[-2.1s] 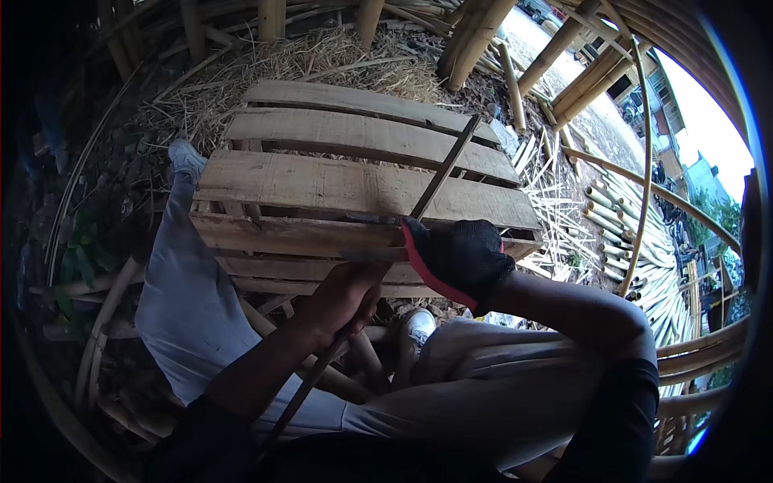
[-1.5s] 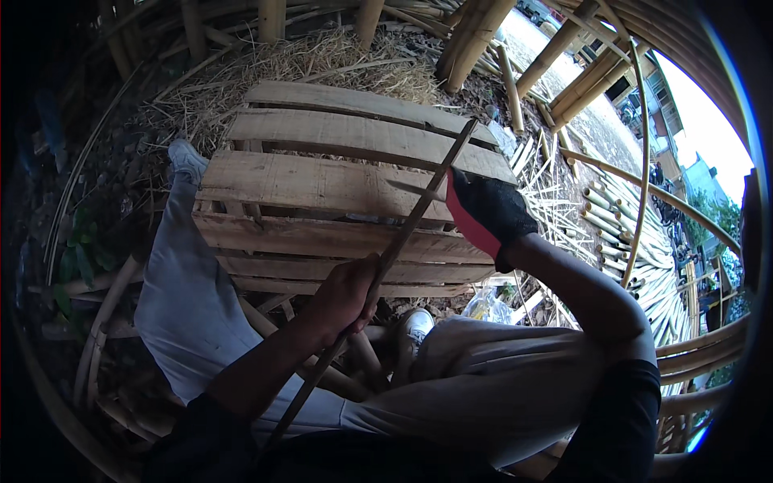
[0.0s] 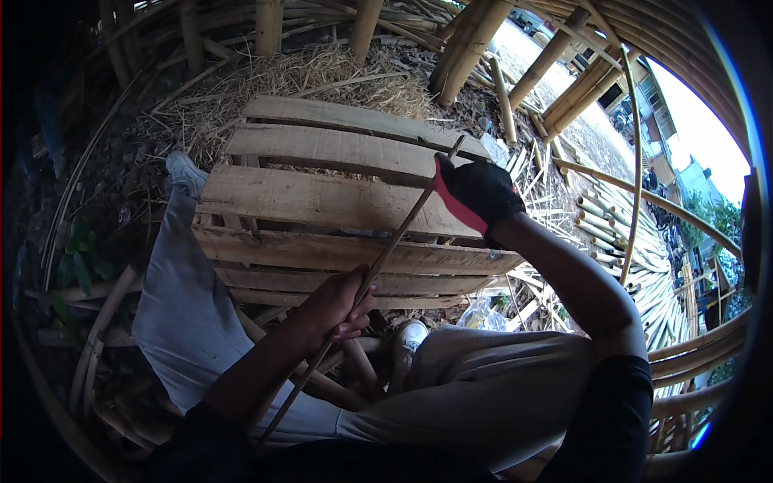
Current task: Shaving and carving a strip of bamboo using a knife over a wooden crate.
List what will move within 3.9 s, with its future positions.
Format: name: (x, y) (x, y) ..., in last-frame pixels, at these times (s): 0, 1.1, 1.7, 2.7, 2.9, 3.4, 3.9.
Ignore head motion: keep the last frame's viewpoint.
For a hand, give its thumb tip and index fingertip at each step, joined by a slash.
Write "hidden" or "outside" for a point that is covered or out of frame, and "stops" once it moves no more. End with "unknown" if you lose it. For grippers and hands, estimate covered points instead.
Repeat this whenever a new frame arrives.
carving knife: (425, 182) (462, 153) (403, 223) (399, 211) (399, 203) (404, 199) (411, 192)
right hand: (440, 162)/(462, 192) (458, 169)/(466, 179) (423, 239)/(405, 233) (411, 233)/(408, 222) (413, 226)/(406, 210) (419, 221)/(421, 208) (422, 204)/(443, 205)

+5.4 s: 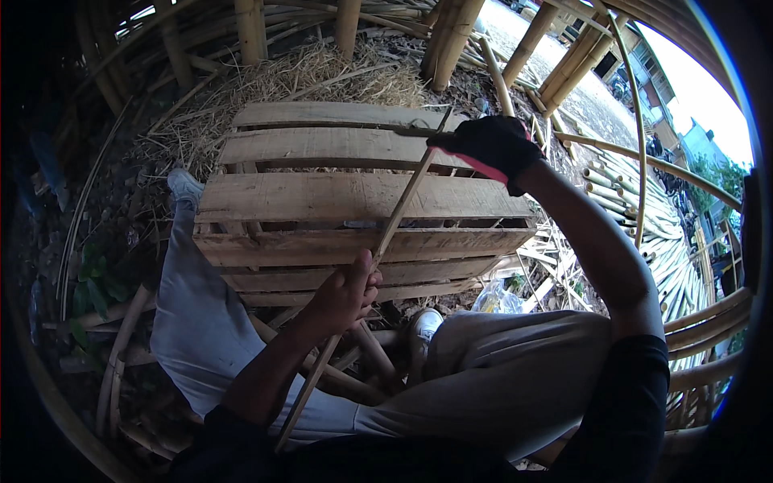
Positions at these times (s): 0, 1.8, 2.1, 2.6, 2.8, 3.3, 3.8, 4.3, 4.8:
long bamboo strip: (377, 258) (361, 257) (359, 255) (360, 252) (349, 253) (350, 250) (338, 246) (329, 242) (320, 238)
carving knife: (429, 134) (461, 146) (478, 127) (437, 144) (384, 151) (347, 148) (374, 125) (388, 200) (423, 154)
left hand: (367, 247)/(368, 289) (348, 246)/(357, 289) (348, 245)/(355, 287) (346, 243)/(354, 286) (335, 243)/(346, 287) (333, 241)/(347, 289) (322, 236)/(336, 282) unknown
right hand: (436, 149)/(464, 155) (480, 150)/(489, 149) (482, 145)/(496, 146) (448, 155)/(459, 152) (418, 153)/(428, 148) (364, 155)/(368, 139) (383, 133)/(398, 131) (434, 201)/(409, 169) (455, 183)/(443, 154)

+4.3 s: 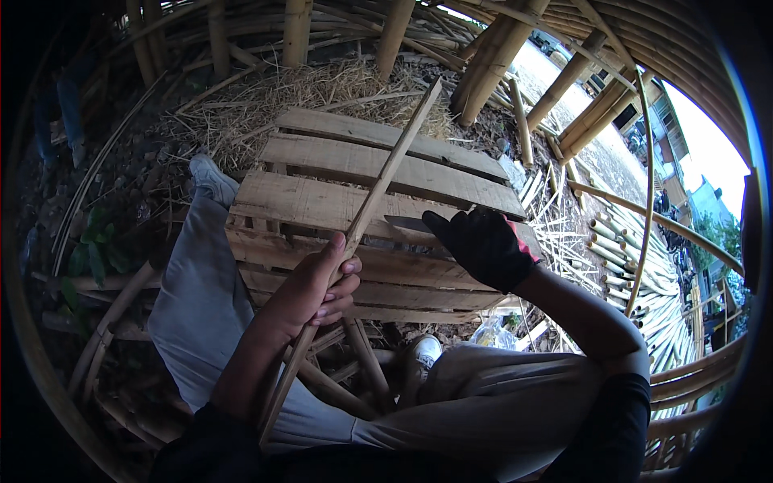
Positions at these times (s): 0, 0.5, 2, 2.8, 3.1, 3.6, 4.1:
long bamboo strip: (367, 257) (359, 252) (379, 264) (379, 265) (379, 265) (380, 269) (387, 271)
carving knife: (420, 226) (460, 188) (394, 228) (410, 191) (421, 171) (420, 193) (506, 162)
right hand: (462, 234)/(445, 200) (484, 220)/(478, 191) (410, 225)/(416, 223) (416, 186)/(431, 206) (433, 167)/(445, 191) (445, 166)/(463, 185) (494, 164)/(499, 202)

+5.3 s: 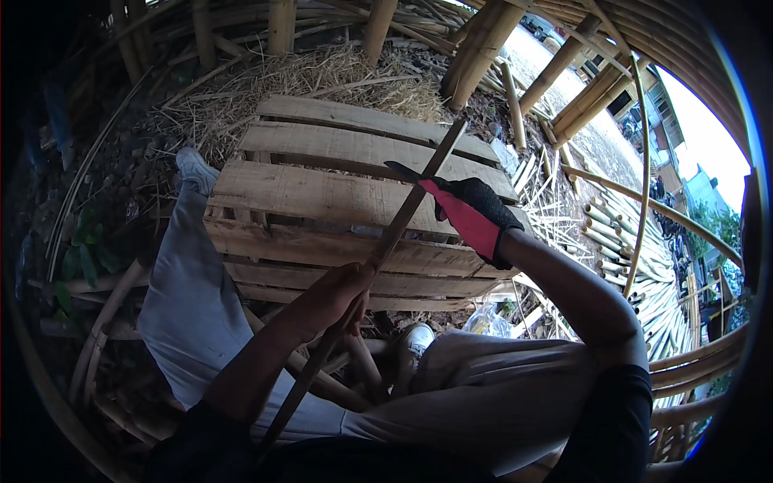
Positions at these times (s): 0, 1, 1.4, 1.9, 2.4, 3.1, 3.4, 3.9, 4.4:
long bamboo strip: (377, 262) (376, 273) (377, 277) (379, 265) (377, 259) (387, 275) (392, 277) (388, 269) (387, 267)
carving knife: (417, 179) (387, 257) (449, 149) (388, 235) (411, 243) (406, 250) (431, 200) (399, 240) (395, 242)
left hand: (368, 264)/(370, 291) (364, 263)/(364, 306) (365, 265)/(364, 309) (373, 250)/(392, 282) (367, 247)/(381, 279) (379, 266)/(387, 292) (381, 270)/(387, 295) (377, 261)/(384, 295) (372, 255)/(378, 291)
right hand: (432, 190)/(442, 215) (407, 237)/(424, 235) (438, 171)/(453, 200) (406, 213)/(422, 227) (425, 260)/(444, 253) (420, 259)/(425, 258) (437, 222)/(435, 220) (422, 245)/(421, 242) (420, 240)/(420, 238)

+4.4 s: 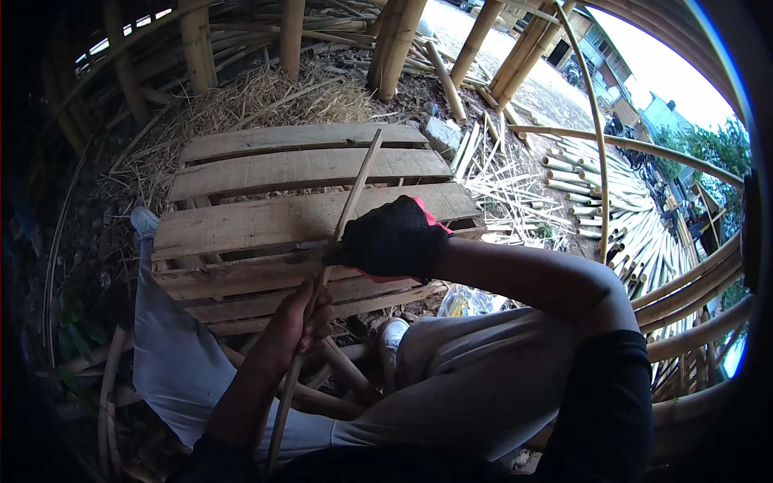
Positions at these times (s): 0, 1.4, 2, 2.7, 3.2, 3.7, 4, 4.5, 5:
long bamboo strip: (322, 278) (322, 282) (325, 282) (321, 282) (324, 280) (324, 283) (327, 287) (303, 276) (291, 276)
carving knife: (326, 251) (342, 236) (338, 236) (352, 184) (361, 168) (335, 222) (358, 185) (393, 131) (394, 134)
left hand: (305, 270)/(321, 302) (309, 271)/(325, 307) (310, 267)/(325, 303) (309, 264)/(325, 302) (311, 265)/(327, 303) (310, 265)/(328, 304) (311, 268)/(329, 308) (287, 261)/(305, 301) (276, 258)/(295, 298)
right hand: (348, 244)/(352, 241) (363, 223)/(366, 216) (360, 224)/(356, 216) (364, 196)/(384, 193) (371, 177)/(386, 179) (350, 191)/(378, 207) (444, 101)/(462, 122) (398, 140)/(414, 143) (408, 150)/(412, 141)

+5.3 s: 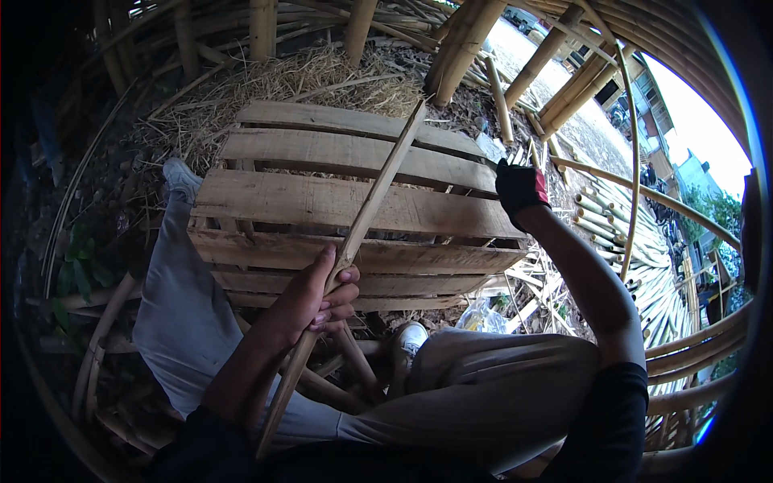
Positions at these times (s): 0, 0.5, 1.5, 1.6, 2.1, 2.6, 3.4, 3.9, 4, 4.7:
long bamboo strip: (344, 260) (350, 266) (348, 268) (353, 269) (352, 270) (355, 271) stops
carving knife: (496, 157) (436, 150) (414, 165) (408, 165) (374, 201) (385, 186) (366, 246) (384, 215) (388, 194) (401, 181)
left hand: (332, 240)/(342, 285) (340, 246)/(348, 287) (341, 247)/(348, 289) (344, 249)/(351, 291) (343, 245)/(350, 292) (346, 250)/(356, 291) (343, 257)/(352, 297) stops
right hand: (498, 170)/(500, 168) (457, 164)/(450, 148) (432, 177)/(437, 199) (424, 167)/(431, 203) (383, 200)/(409, 237) (400, 195)/(414, 226) (383, 260)/(385, 248) (399, 200)/(412, 202) (408, 181)/(425, 196) (422, 157)/(438, 171)

